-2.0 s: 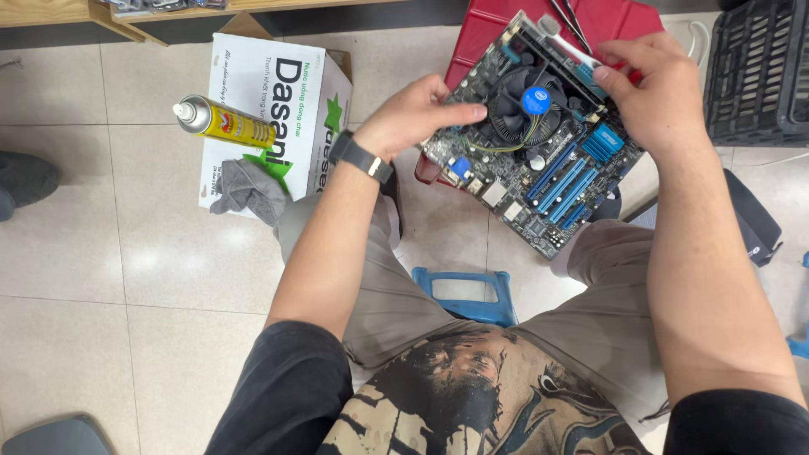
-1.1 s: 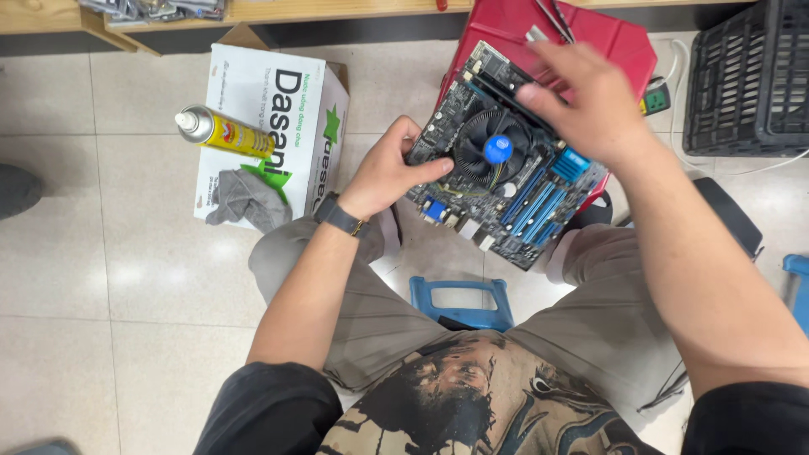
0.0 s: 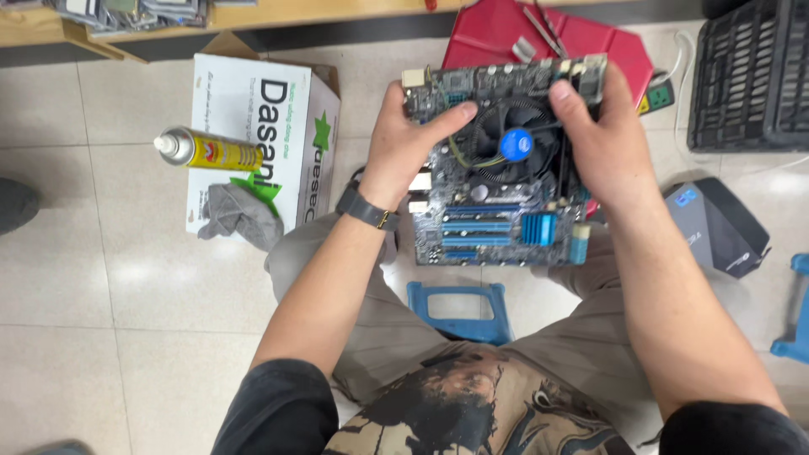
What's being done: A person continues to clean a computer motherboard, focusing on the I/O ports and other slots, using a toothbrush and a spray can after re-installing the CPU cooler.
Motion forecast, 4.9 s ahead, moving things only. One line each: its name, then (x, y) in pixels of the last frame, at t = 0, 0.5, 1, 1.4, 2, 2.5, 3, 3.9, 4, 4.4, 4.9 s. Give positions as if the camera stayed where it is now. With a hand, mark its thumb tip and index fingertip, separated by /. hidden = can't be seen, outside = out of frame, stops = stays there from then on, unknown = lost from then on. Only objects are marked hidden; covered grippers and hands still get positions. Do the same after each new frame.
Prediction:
motherboard with CPU cooler: (503, 164) (504, 164) (512, 162) (512, 155) (469, 158) (461, 147) (476, 147) (476, 150) (470, 154) (463, 162) (477, 157)
white toothbrush: (526, 52) (526, 52) (526, 52) (526, 52) (580, 94) (582, 6) (584, 41) (585, 60) stops
left hand: (471, 110)/(436, 93) (490, 110)/(441, 87) (493, 123)/(442, 89) (483, 102)/(428, 72) (391, 88)/(364, 100) (362, 95)/(371, 108) (402, 97)/(376, 109) (412, 147)/(405, 155) (407, 155)/(397, 150) (399, 163)/(390, 150) (408, 156)/(400, 141)
right hand: (559, 88)/(570, 75) (560, 112)/(589, 75) (559, 115)/(591, 73) (581, 101)/(610, 54) (570, 120)/(585, 69) (577, 36)/(599, 27) (588, 74)/(597, 52) (556, 104)/(564, 77) (549, 111)/(555, 84) (526, 124)/(537, 87) (529, 138)/(533, 84)

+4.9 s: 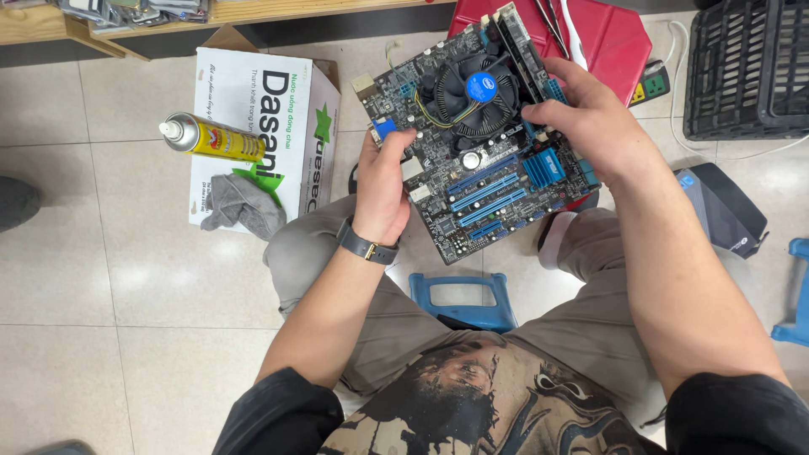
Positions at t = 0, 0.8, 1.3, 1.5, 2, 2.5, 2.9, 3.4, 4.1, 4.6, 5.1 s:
motherboard with CPU cooler: (478, 134) (487, 131) (479, 115) (446, 107) (456, 129) (486, 132) (488, 131) (486, 131) (487, 133) (491, 152) (499, 149)
white toothbrush: (573, 35) (573, 35) (573, 35) (573, 35) (574, 32) (591, 46) (614, 39) (542, 44) (553, 83) (411, 57) (411, 57)
black metal tweezers: (551, 25) (551, 25) (551, 25) (551, 25) (551, 25) (539, 45) hidden hidden hidden hidden hidden
left hand: (410, 134)/(402, 121) (418, 129)/(407, 119) (405, 115)/(400, 105) (377, 117)/(373, 98) (392, 132)/(385, 120) (419, 137)/(413, 133) (421, 137)/(415, 128) (423, 135)/(414, 129) (438, 126)/(416, 138) (450, 159)/(426, 162) (444, 170)/(437, 162)
right hand: (529, 111)/(531, 60) (535, 109)/(553, 52) (548, 102)/(575, 26) (590, 39)/outside (565, 52)/(574, 28) (567, 63)/(565, 52) (582, 67)/(591, 68) (546, 69)/(548, 30) (552, 148)/(552, 129) (536, 163)/(539, 154) (580, 20)/outside

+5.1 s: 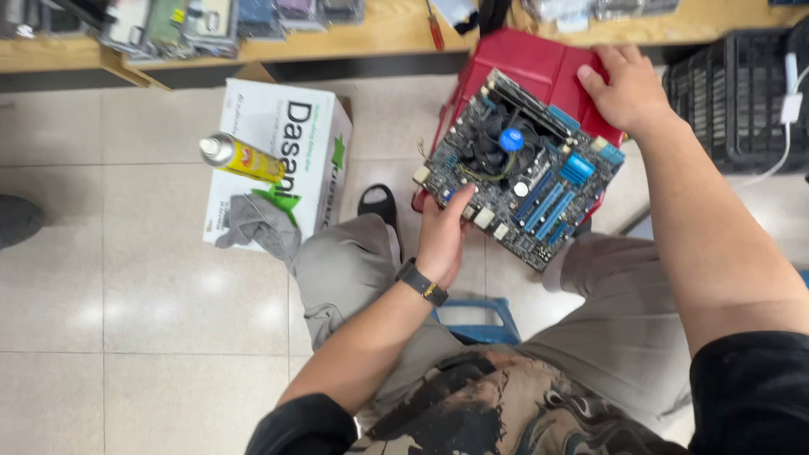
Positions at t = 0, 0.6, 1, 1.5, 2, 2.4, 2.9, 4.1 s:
left hand: (471, 187)/(461, 181) (483, 184)/(459, 183) (481, 191)/(465, 176) (491, 197)/(490, 186) (497, 192)/(494, 174) (502, 193)/(503, 182) (504, 195)/(503, 182) (490, 195)/(488, 183)
right hand: (583, 66)/(596, 46) (521, 183)/(551, 134) (526, 178)/(549, 133) (525, 181)/(535, 166) (527, 177)/(522, 172) (530, 173)/(530, 167) (527, 173)/(526, 180) (521, 146)/(525, 146)

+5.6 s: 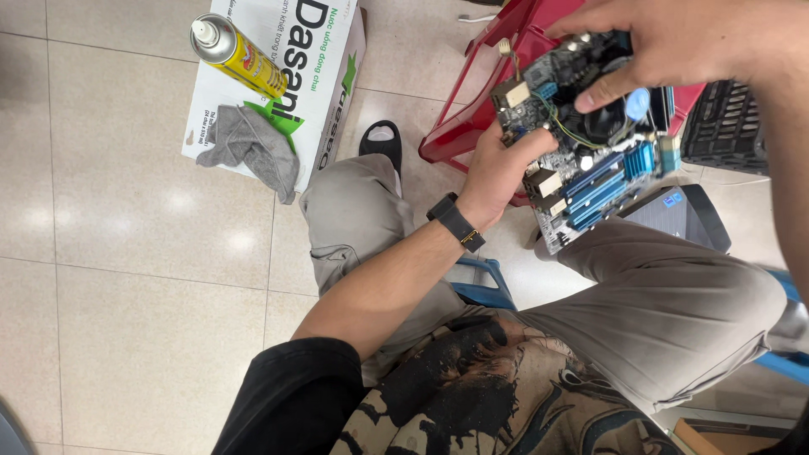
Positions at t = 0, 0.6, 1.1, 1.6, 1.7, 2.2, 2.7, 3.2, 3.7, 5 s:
motherboard with CPU cooler: (587, 139) (587, 165) (589, 163) (610, 160) (613, 161) (617, 164) (619, 181) (614, 185) (610, 181) (570, 134)
left hand: (552, 139)/(547, 139) (563, 154)/(564, 137) (578, 160)/(575, 146) (589, 170)/(570, 156) (590, 172)/(569, 161) (594, 179)/(582, 145) (598, 201)/(592, 167) (595, 191)/(594, 151) (597, 184)/(593, 161) (508, 102)/(483, 75)
right hand: (580, 107)/(555, 23) (598, 152)/(593, 104) (610, 164)/(613, 79) (615, 162)/(651, 147) (618, 160)/(655, 154) (617, 161)/(644, 158) (624, 221)/(611, 101) (619, 211)/(639, 159) (621, 203)/(649, 160) (676, 182)/(682, 183)

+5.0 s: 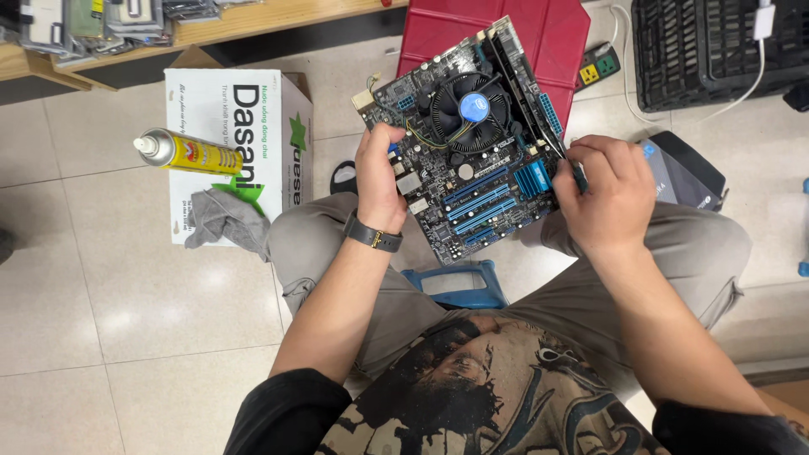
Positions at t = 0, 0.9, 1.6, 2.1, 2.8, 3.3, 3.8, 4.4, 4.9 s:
motherboard with CPU cooler: (465, 142) (540, 319) (540, 319) (540, 319) (540, 319) (540, 319) (494, 103) (482, 104) (478, 105)
white toothbrush: (401, 54) (401, 54) (401, 54) (416, 108) (531, 76) (551, 132) (543, 116) (564, 150) (559, 169)
black metal tweezers: (546, 136) (567, 28) stops
left hand: (400, 131)/(382, 113) (323, 72)/(345, 91) (400, 130)/(419, 110) (392, 150)/(389, 138) (579, 156)/(575, 147) (521, 124)/(544, 62) (485, 138)/(434, 53) (473, 171)/(436, 90) (476, 174)/(436, 90)
right hand: (567, 157)/(570, 156) (603, 83)/(605, 80) (663, 251)/(683, 205) (680, 235)/(688, 203) (615, 176)/(657, 115) (567, 169)/(573, 131) (571, 164)/(575, 131) (587, 189)/(589, 164) (592, 210)/(593, 183)

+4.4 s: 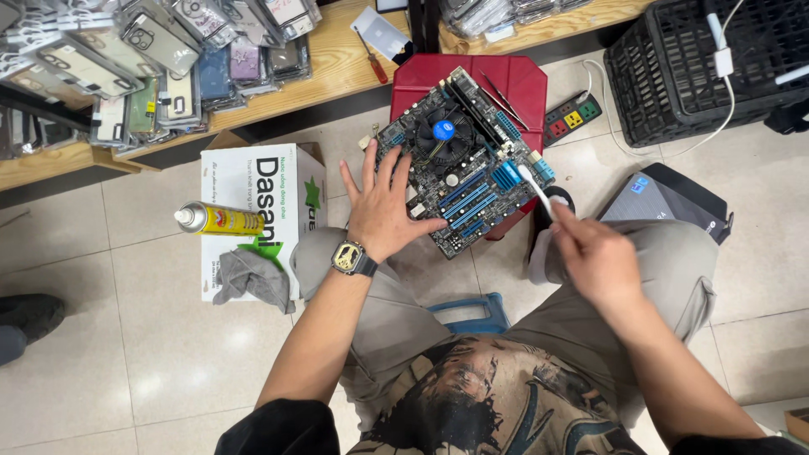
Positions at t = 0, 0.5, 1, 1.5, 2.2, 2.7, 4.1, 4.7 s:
white toothbrush: (541, 195) (571, 192) (562, 194) (557, 184) (537, 195) stops
right hand: (554, 230)/(552, 208) (564, 249)/(561, 224) (574, 244)/(563, 226) (602, 200)/(572, 185) (575, 204)/(539, 201) (583, 222)/(544, 202) (582, 229)/(546, 203) (570, 215)/(543, 206)

